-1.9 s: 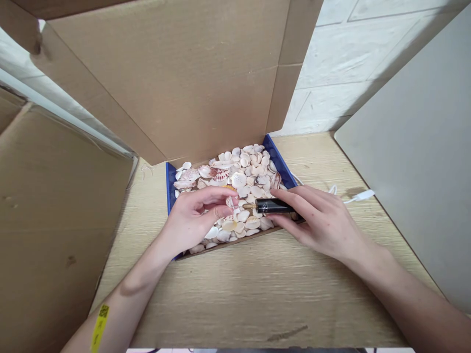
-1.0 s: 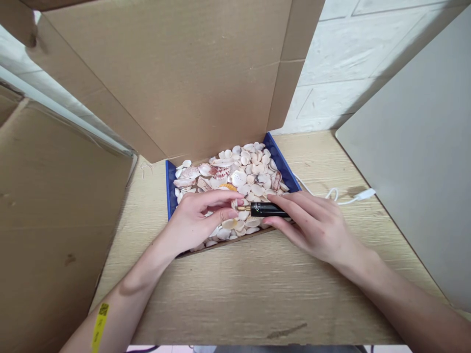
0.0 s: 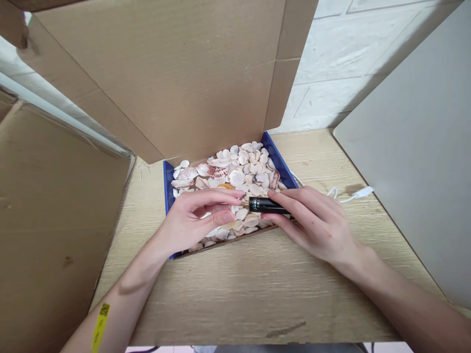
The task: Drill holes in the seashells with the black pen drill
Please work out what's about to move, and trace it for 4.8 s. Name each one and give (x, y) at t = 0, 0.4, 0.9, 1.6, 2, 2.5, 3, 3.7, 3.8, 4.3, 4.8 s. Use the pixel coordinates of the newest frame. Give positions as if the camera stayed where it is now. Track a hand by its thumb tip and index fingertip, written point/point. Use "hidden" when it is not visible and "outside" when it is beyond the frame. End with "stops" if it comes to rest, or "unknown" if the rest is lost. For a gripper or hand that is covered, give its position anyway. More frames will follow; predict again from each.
black pen drill: (266, 205) (267, 204) (266, 207) (270, 202) (273, 199) (273, 199) (276, 196) (273, 201) stops
small white and pink seashell: (237, 203) (240, 202) (235, 206) (230, 201) (224, 192) (227, 197) (235, 205) stops
left hand: (235, 215)/(242, 205) (238, 219)/(243, 206) (236, 213)/(242, 190) (231, 202)/(235, 193) (224, 195)/(228, 187) (229, 200)/(233, 189) (234, 211)/(240, 200) (231, 206)/(238, 198) (232, 207)/(239, 198) stops
right hand: (271, 216)/(270, 196) (272, 215)/(271, 196) (270, 218)/(269, 198) (274, 213)/(274, 193) (276, 210)/(277, 191) (276, 210)/(275, 190) (277, 203)/(276, 183) (275, 209)/(274, 188) (279, 208)/(278, 191) (273, 213)/(271, 189) (278, 209)/(276, 190)

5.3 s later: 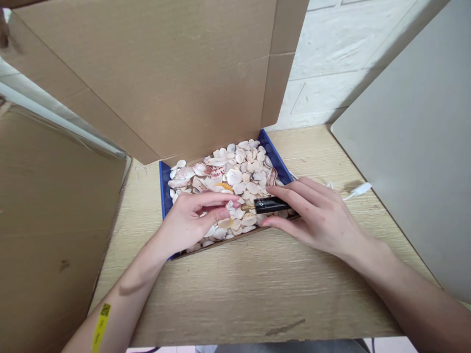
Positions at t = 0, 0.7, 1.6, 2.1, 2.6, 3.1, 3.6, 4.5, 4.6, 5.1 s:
black pen drill: (272, 204) (272, 201) (272, 204) (270, 202) (271, 201) (273, 200) (272, 203) (264, 209) (264, 209) (260, 203)
right hand: (266, 218)/(267, 193) (275, 210)/(273, 193) (269, 214)/(269, 191) (275, 210)/(269, 194) (276, 209)/(270, 192) (280, 205)/(273, 190) (270, 209)/(270, 196) (263, 217)/(256, 196) (263, 218)/(257, 196) (271, 206)/(264, 186)

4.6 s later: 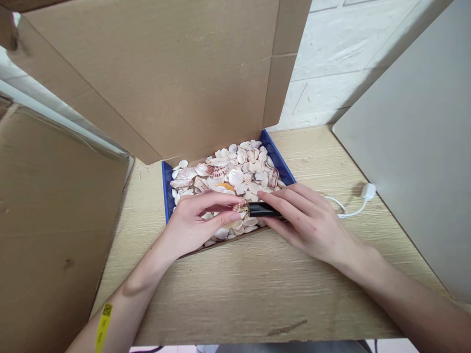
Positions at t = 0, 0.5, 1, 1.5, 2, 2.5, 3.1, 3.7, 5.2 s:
black pen drill: (266, 209) (262, 203) (260, 197) (262, 201) (265, 205) (271, 195) (270, 195) (273, 200) (275, 199)
small white and pink seashell: (240, 209) (235, 203) (228, 196) (228, 198) (228, 196) (218, 185) (221, 188) (234, 201) (239, 210)
left hand: (239, 213)/(242, 205) (234, 207)/(237, 198) (227, 202)/(231, 188) (229, 203)/(231, 190) (230, 201)/(233, 190) (219, 189)/(221, 178) (225, 195)/(227, 180) (232, 205)/(240, 196) (238, 214)/(243, 202)
right hand: (265, 218)/(259, 196) (273, 206)/(266, 186) (268, 215)/(266, 183) (269, 215)/(267, 186) (270, 215)/(272, 202) (277, 206)/(272, 188) (278, 206)/(273, 185) (279, 208)/(272, 187) (274, 208)/(279, 188)

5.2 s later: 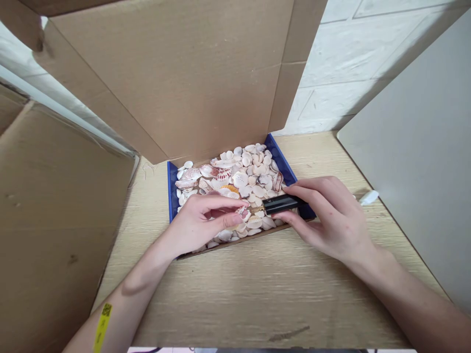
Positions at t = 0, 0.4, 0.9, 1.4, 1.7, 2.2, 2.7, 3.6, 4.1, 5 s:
small white and pink seashell: (244, 212) (239, 203) (242, 208) (238, 203) (242, 206) (237, 200) (237, 201) (241, 206) stops
left hand: (243, 216)/(247, 205) (240, 208)/(243, 197) (243, 212)/(246, 201) (240, 206)/(242, 197) (242, 211)/(245, 200) (239, 205)/(241, 197) (239, 207)/(243, 197) (241, 211)/(245, 201) stops

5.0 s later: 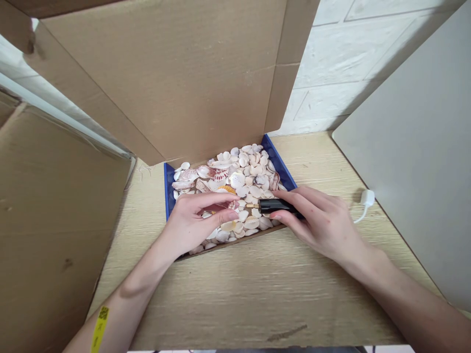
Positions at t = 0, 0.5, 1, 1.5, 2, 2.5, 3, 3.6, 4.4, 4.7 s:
black pen drill: (276, 206) (267, 211) (267, 212) (268, 209) (269, 209) (270, 206) (268, 206) (265, 207) (277, 198) (275, 199)
small white and pink seashell: (235, 206) (241, 212) (241, 210) (233, 210) (236, 209) (239, 204) (241, 208) (237, 206) (223, 192) (223, 193)
left hand: (237, 211)/(239, 201) (242, 217)/(245, 206) (238, 214)/(247, 209) (238, 216)/(246, 200) (238, 215)/(248, 201) (237, 213)/(247, 195) (241, 219)/(246, 202) (236, 216)/(243, 200) (227, 203)/(229, 188) (226, 200)/(228, 188)
right hand: (274, 213)/(276, 195) (268, 222)/(264, 200) (268, 223)/(266, 200) (270, 220)/(267, 198) (270, 218)/(269, 198) (273, 216)/(272, 195) (270, 215)/(267, 195) (270, 216)/(265, 193) (281, 207)/(275, 191) (280, 210)/(273, 194)

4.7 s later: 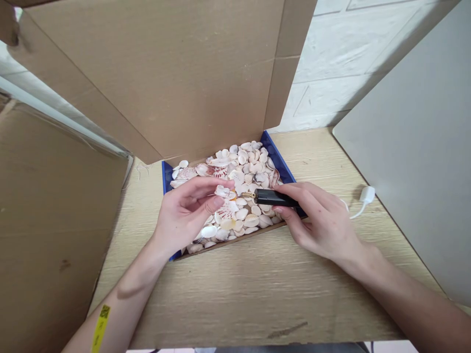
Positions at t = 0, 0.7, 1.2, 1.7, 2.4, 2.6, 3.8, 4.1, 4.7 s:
black pen drill: (274, 197) (277, 196) (278, 197) (277, 199) (279, 201) (277, 205) (267, 208) (264, 205) (271, 200)
small white and pink seashell: (222, 191) (227, 192) (234, 201) (233, 202) (238, 211) (236, 206) (239, 208) (234, 203) (227, 192)
left hand: (225, 199)/(227, 186) (230, 200)/(232, 186) (235, 209)/(238, 193) (235, 210)/(238, 195) (239, 219)/(241, 206) (236, 213)/(240, 202) (239, 215)/(241, 204) (238, 210)/(239, 197) (232, 202)/(230, 187)
right hand: (280, 207)/(273, 191) (280, 206)/(274, 189) (283, 204)/(276, 188) (273, 212)/(271, 186) (275, 209)/(275, 187) (273, 211)/(274, 189) (263, 219)/(265, 198) (265, 217)/(261, 195) (273, 210)/(268, 192)

